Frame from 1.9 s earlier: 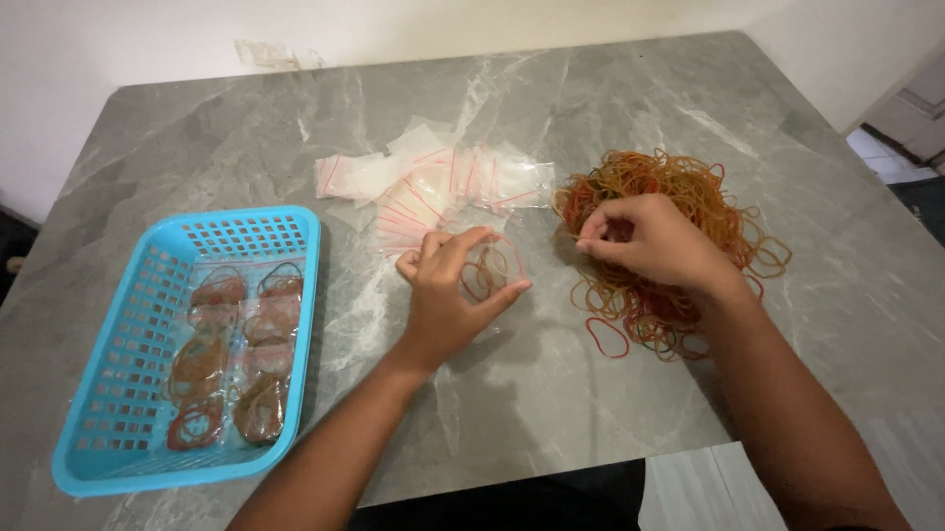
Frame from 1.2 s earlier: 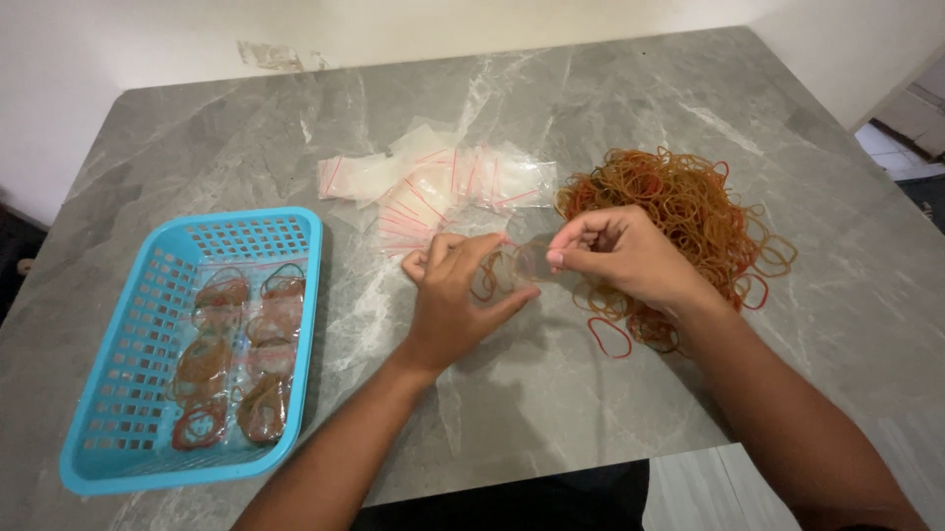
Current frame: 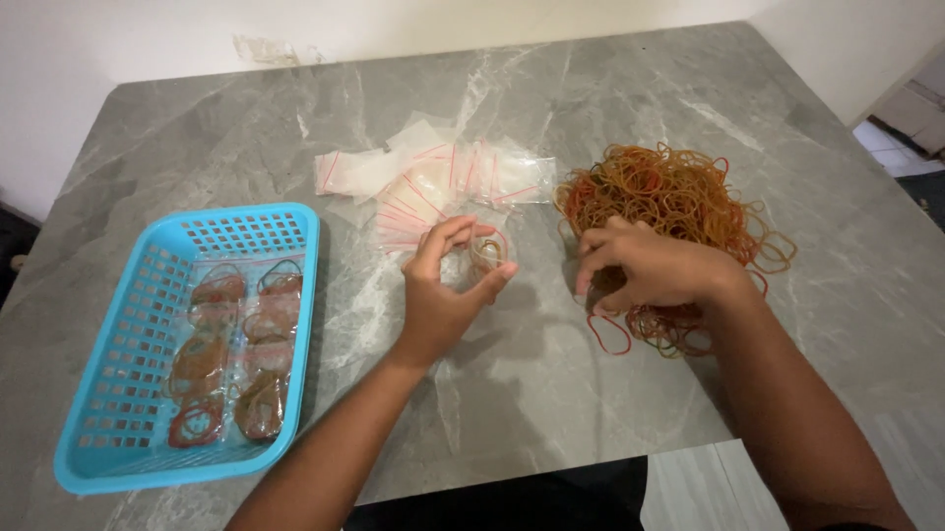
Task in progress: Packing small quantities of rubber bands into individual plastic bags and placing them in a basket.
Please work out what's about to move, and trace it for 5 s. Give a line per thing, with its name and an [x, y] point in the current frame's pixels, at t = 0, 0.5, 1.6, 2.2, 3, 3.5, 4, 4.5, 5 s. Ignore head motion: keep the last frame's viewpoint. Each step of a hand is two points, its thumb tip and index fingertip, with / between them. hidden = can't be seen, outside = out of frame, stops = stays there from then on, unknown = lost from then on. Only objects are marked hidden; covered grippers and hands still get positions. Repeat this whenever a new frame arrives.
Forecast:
small clear zip bag with rubber bands: [486, 257] [493, 262] [501, 273] [482, 257] [493, 262] stops
red rubber band: [608, 333] [601, 330] [530, 261] hidden hidden hidden hidden hidden hidden
tan rubber band: hidden hidden hidden hidden hidden [569, 264] [550, 239] [523, 251] hidden
left hand: [518, 271]/[477, 221] [526, 283]/[484, 225] [537, 294]/[509, 234] [515, 267]/[473, 220] [525, 278]/[483, 227] [532, 287]/[491, 230] [533, 289]/[503, 237] [532, 286]/[495, 233] [534, 286]/[491, 230]
right hand: [593, 314]/[593, 301] [594, 316]/[597, 314] [550, 266]/[553, 255] [562, 248]/[560, 242] [582, 278]/[588, 271] [588, 253]/[593, 252] [565, 231]/[566, 224] [540, 239]/[543, 233] [534, 243]/[534, 242]

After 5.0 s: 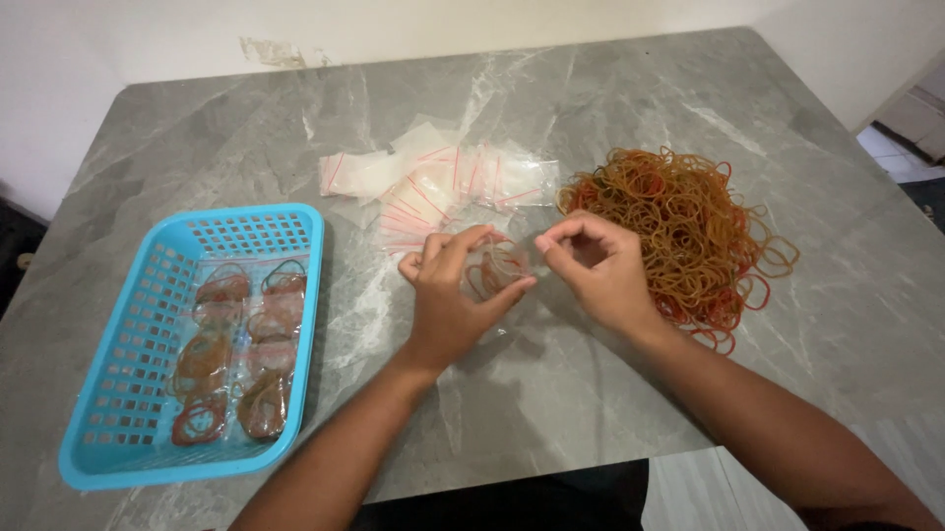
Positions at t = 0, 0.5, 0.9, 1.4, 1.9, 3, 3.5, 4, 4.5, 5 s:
tan rubber band: hidden hidden hidden [572, 255] [564, 249] [542, 253] [521, 267] hidden hidden hidden
tan rubber band: hidden hidden hidden hidden hidden hidden hidden hidden [568, 261] [558, 236]
left hand: [536, 287]/[493, 231] [524, 273]/[475, 223] [523, 278]/[478, 228] [526, 279]/[482, 227] [524, 282]/[481, 228] [535, 289]/[504, 235] [535, 292]/[505, 236] [520, 270]/[477, 224] [525, 281]/[480, 229] [531, 287]/[499, 237]
right hand: [537, 244]/[537, 243] [587, 252]/[581, 250] [575, 263]/[587, 265] [582, 269]/[585, 269] [583, 254]/[593, 250] [557, 256]/[554, 253] [544, 268]/[541, 262] [575, 258]/[568, 251] [571, 271]/[581, 271] [574, 235]/[574, 226]

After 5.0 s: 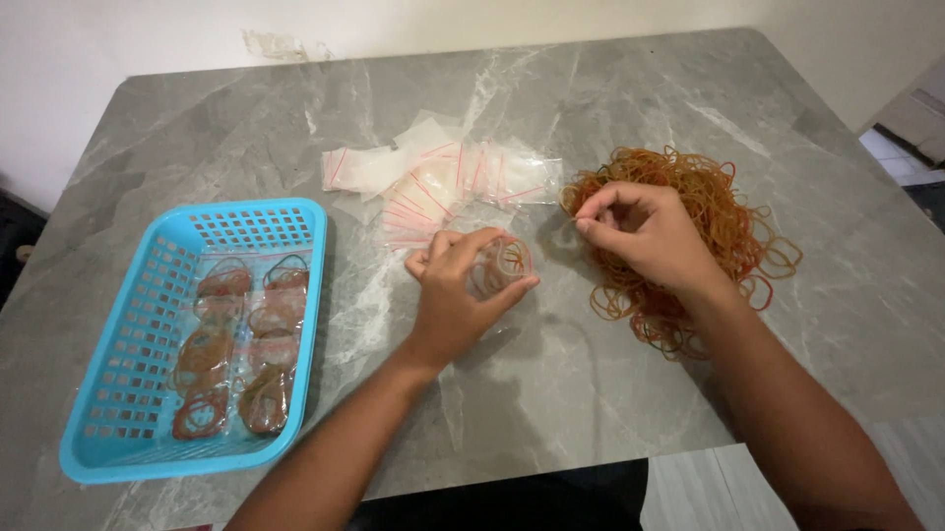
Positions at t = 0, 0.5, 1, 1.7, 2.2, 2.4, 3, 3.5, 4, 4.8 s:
tan rubber band: [564, 235] [546, 235] [530, 247] hidden hidden hidden hidden hidden hidden hidden
red rubber band: hidden hidden hidden hidden hidden hidden [595, 261] [603, 248] [601, 235] [526, 269]
left hand: [537, 285]/[506, 235] [543, 286]/[508, 232] [544, 290]/[507, 235] [545, 290]/[503, 230] [519, 269]/[476, 223] [521, 270]/[478, 222] [529, 280]/[483, 224] [544, 292]/[511, 240] [547, 298]/[513, 239] [546, 297]/[518, 238]
right hand: [580, 233]/[580, 224] [560, 227]/[563, 220] [548, 236]/[553, 224] [551, 232]/[551, 229] [598, 276]/[597, 266] [595, 276]/[601, 259] [592, 257]/[614, 253] [618, 241]/[632, 238] [608, 228]/[607, 220] [546, 264]/[546, 263]

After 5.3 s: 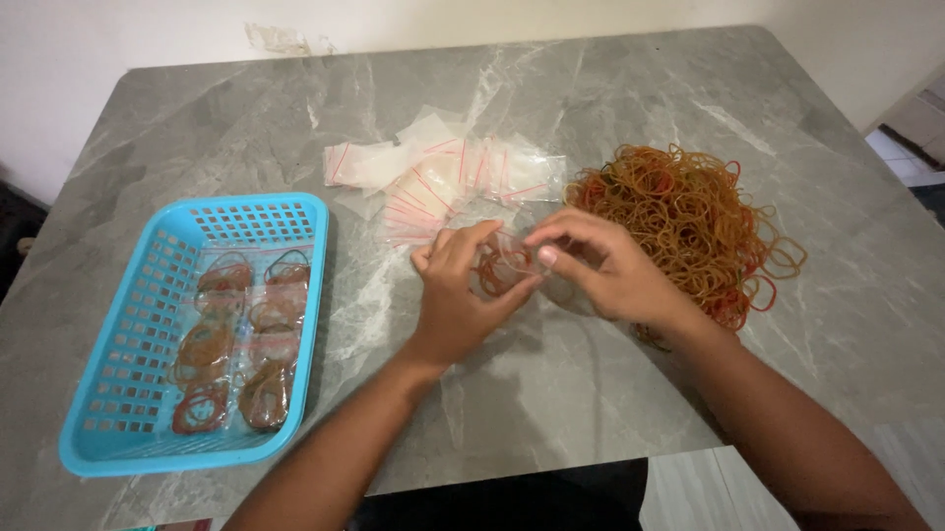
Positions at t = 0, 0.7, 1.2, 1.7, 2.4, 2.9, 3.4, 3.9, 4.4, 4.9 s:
small clear zip bag with rubber bands: [505, 265] [510, 271] [508, 273] [508, 276] [512, 277] [511, 281] [511, 283] [522, 274] [521, 278] [509, 268]
left hand: [540, 283]/[501, 226] [499, 239]/[514, 238] [492, 238]/[509, 238] [499, 241]/[516, 239] [514, 252]/[512, 235] [519, 256]/[522, 250] [516, 257]/[522, 255] [507, 251]/[511, 247] [511, 253]/[516, 255] [497, 241]/[499, 240]
right hand: [540, 251]/[525, 243] [557, 240]/[524, 238] [552, 245]/[517, 239] [536, 262]/[510, 262] [538, 254]/[529, 241] [524, 263]/[526, 250] [520, 258]/[521, 251] [520, 261]/[520, 245] [516, 263]/[516, 255] [535, 245]/[533, 236]

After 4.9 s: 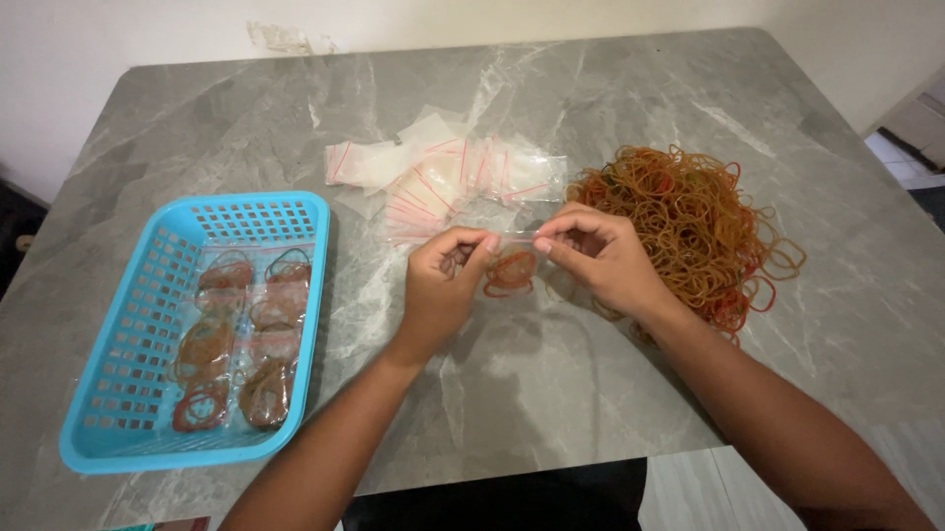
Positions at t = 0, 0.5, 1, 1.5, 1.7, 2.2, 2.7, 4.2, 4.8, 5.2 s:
small clear zip bag with rubber bands: [511, 267] [514, 275] [511, 279] [514, 292] [513, 292] [513, 294] [514, 295] [524, 277] [523, 289] [516, 282]
left hand: [499, 240]/[501, 239] [506, 247]/[501, 235] [497, 238]/[511, 256] [501, 248]/[514, 266] [503, 251]/[513, 266] [502, 251]/[513, 268] [505, 252]/[513, 269] [492, 238]/[503, 247] [513, 253]/[519, 262] [506, 248]/[513, 260]
right hand: [537, 245]/[535, 235] [537, 243]/[533, 243] [532, 242]/[522, 240] [514, 252]/[502, 265] [516, 255]/[503, 272] [517, 257]/[504, 283] [515, 254]/[513, 289] [540, 230]/[534, 276] [512, 268]/[514, 255] [518, 258]/[517, 256]

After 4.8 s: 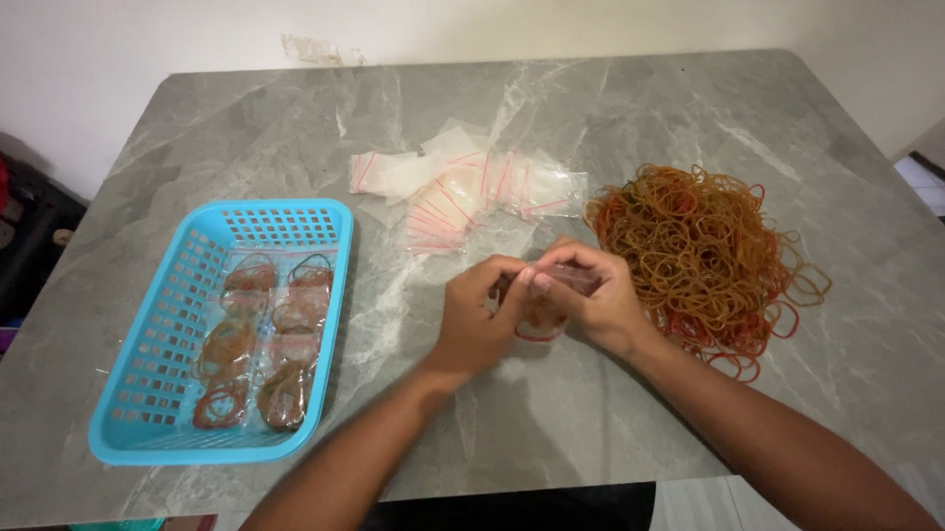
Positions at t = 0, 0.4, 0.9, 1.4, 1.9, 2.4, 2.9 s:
small clear zip bag with rubber bands: [540, 305] [534, 298] [503, 271] [501, 275] [500, 272] [508, 280] [510, 286]
left hand: [532, 270]/[538, 279] [525, 264]/[531, 277] [477, 240]/[484, 252] [459, 235]/[476, 243] [453, 237]/[466, 241] [467, 241]/[481, 245] [476, 243]/[489, 249]
right hand: [531, 284]/[533, 272] [536, 274]/[536, 273] [557, 247]/[557, 244] [507, 312]/[524, 329] [517, 314]/[530, 332] [537, 273]/[533, 273] [548, 261]/[541, 251]

